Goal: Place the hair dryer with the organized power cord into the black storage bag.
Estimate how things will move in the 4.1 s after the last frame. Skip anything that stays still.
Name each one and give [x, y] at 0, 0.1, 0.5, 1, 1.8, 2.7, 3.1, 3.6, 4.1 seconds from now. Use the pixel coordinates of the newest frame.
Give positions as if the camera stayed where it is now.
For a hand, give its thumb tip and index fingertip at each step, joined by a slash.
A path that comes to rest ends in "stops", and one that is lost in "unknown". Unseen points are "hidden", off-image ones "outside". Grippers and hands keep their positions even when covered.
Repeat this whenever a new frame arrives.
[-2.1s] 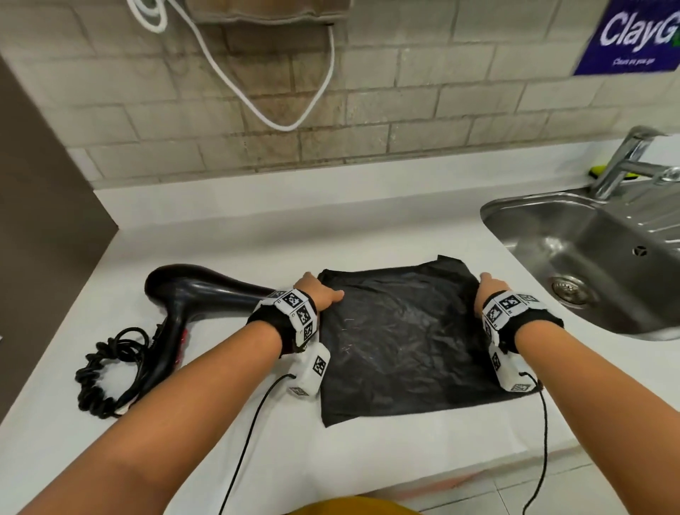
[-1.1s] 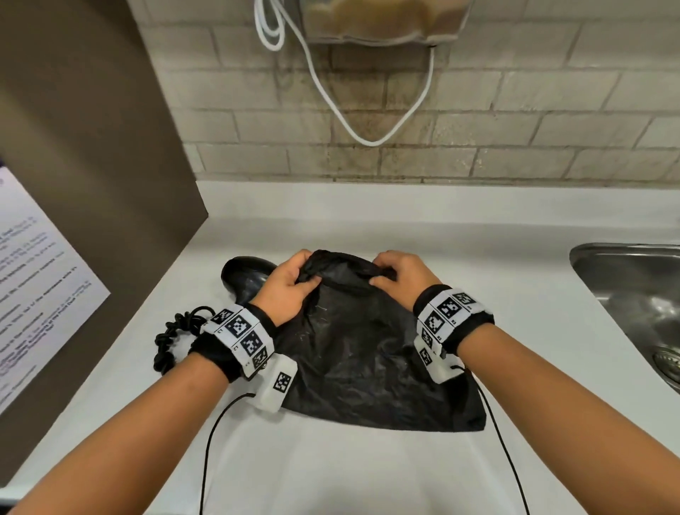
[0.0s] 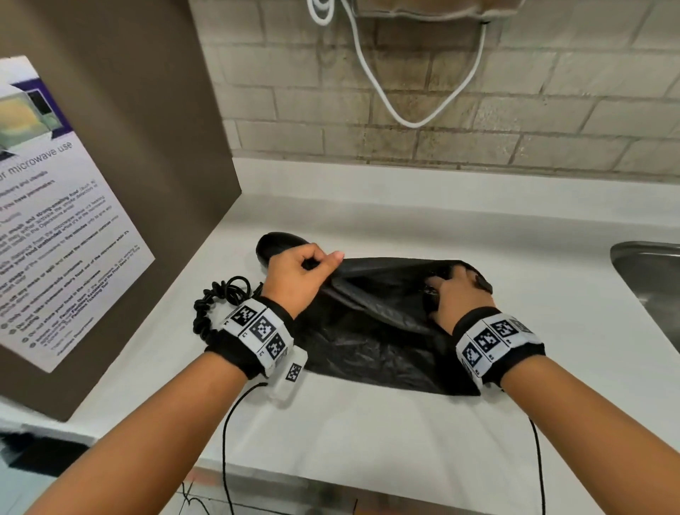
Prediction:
black zippered storage bag: [377, 324] [378, 328] [371, 342] [361, 322] [354, 331] [351, 332] [349, 331] [375, 353] [388, 339]
black hair dryer with coiled cord: [276, 250] [276, 250] [276, 250] [276, 250] [276, 250] [286, 261] [261, 179] [332, 216] [310, 252]
left hand: [342, 255]/[332, 268] [335, 275]/[321, 280] [311, 296]/[322, 304] [296, 280]/[291, 256] [277, 280]/[275, 281] [278, 299]/[263, 305] [270, 243]/[265, 246] [361, 257]/[355, 266] [365, 261]/[376, 268]
right hand: [434, 308]/[426, 280] [431, 312]/[415, 280] [427, 332]/[425, 290] [427, 300]/[416, 292] [426, 314]/[395, 280] [426, 318]/[399, 301] [420, 313]/[400, 273] [389, 305]/[391, 254] [371, 322]/[369, 267]

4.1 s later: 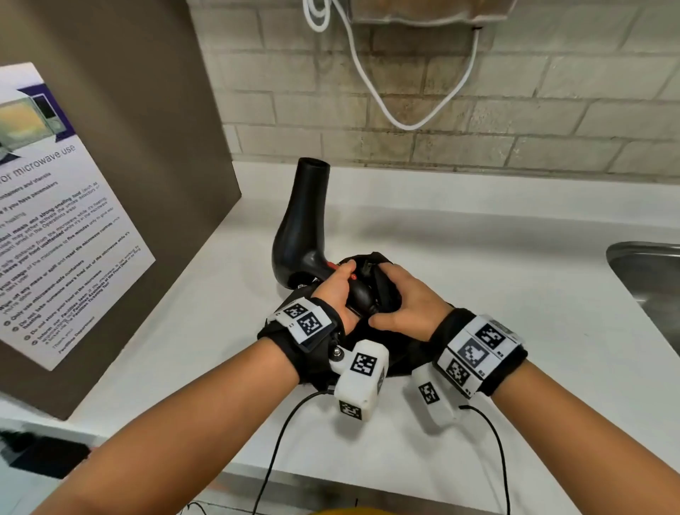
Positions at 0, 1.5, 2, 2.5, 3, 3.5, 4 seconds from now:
black zippered storage bag: [385, 338] [364, 317] [360, 307] [364, 300] [376, 299] [369, 287] [369, 273]
black hair dryer with coiled cord: [305, 250] [386, 220] [397, 210] [403, 206] [420, 196] [392, 215] [393, 219]
left hand: [361, 260]/[372, 268] [351, 304]/[353, 305] [329, 292]/[333, 290] [349, 267]/[360, 268] [341, 289]/[336, 270] [341, 211]/[339, 216] [363, 194]/[368, 206]
right hand: [367, 320]/[365, 267] [400, 295]/[407, 258] [402, 287]/[413, 250] [406, 282]/[420, 246] [416, 276]/[433, 242] [408, 290]/[408, 246] [425, 290]/[412, 244]

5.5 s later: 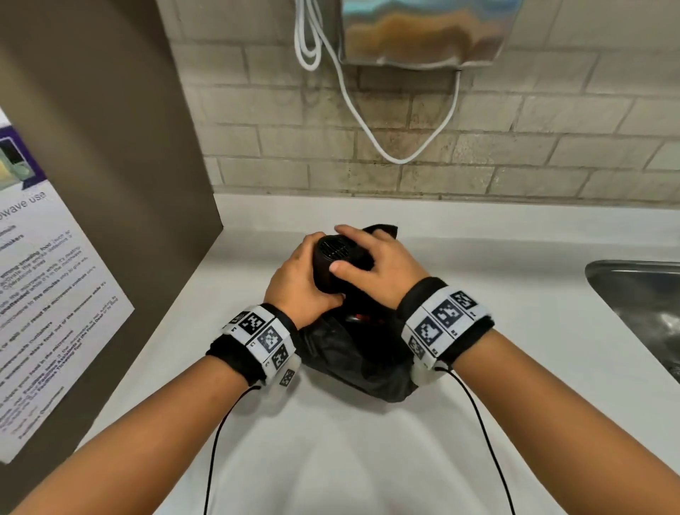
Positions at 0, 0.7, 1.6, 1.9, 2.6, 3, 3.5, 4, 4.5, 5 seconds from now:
black zippered storage bag: [356, 329] [316, 308] [346, 300] [331, 298] [314, 309] [299, 305] [313, 303] [336, 298] stops
left hand: [345, 294]/[326, 236] [272, 242]/[280, 237] [301, 243]/[292, 216] [309, 248]/[298, 220] [312, 256]/[315, 229] [296, 246]/[309, 228] [293, 246]/[306, 230] [274, 239]/[280, 228] [275, 282]/[284, 278] [275, 280]/[288, 270]
right hand: [331, 264]/[333, 228] [328, 286]/[327, 247] [437, 265]/[446, 259] [339, 229]/[337, 228] [306, 242]/[306, 242] [300, 230]/[299, 242] [340, 231]/[343, 251] [462, 261]/[451, 272] [430, 269]/[417, 248] [403, 303]/[393, 299]

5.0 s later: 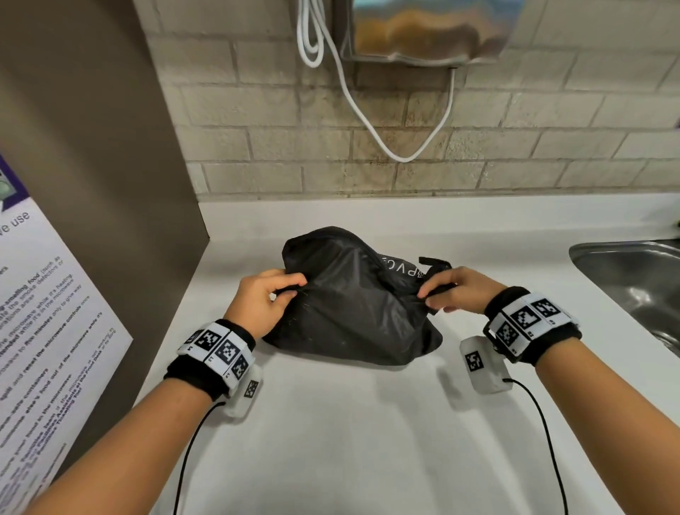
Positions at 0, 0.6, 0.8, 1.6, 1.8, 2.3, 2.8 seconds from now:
black zippered storage bag: [356, 301] [347, 282] [326, 300] [277, 279] [274, 274] [274, 273] [264, 273]
left hand: [291, 291]/[306, 279] [251, 286]/[265, 263] [224, 292]/[242, 271] [205, 270]/[196, 260] [203, 261]/[195, 252] [262, 266]/[244, 251] [234, 282]/[232, 257]
right hand: [428, 302]/[420, 299] [452, 251]/[428, 251] [420, 261]/[398, 262] [336, 256]/[333, 241] [327, 258]/[326, 238] [329, 258]/[323, 246] [324, 253]/[327, 243]

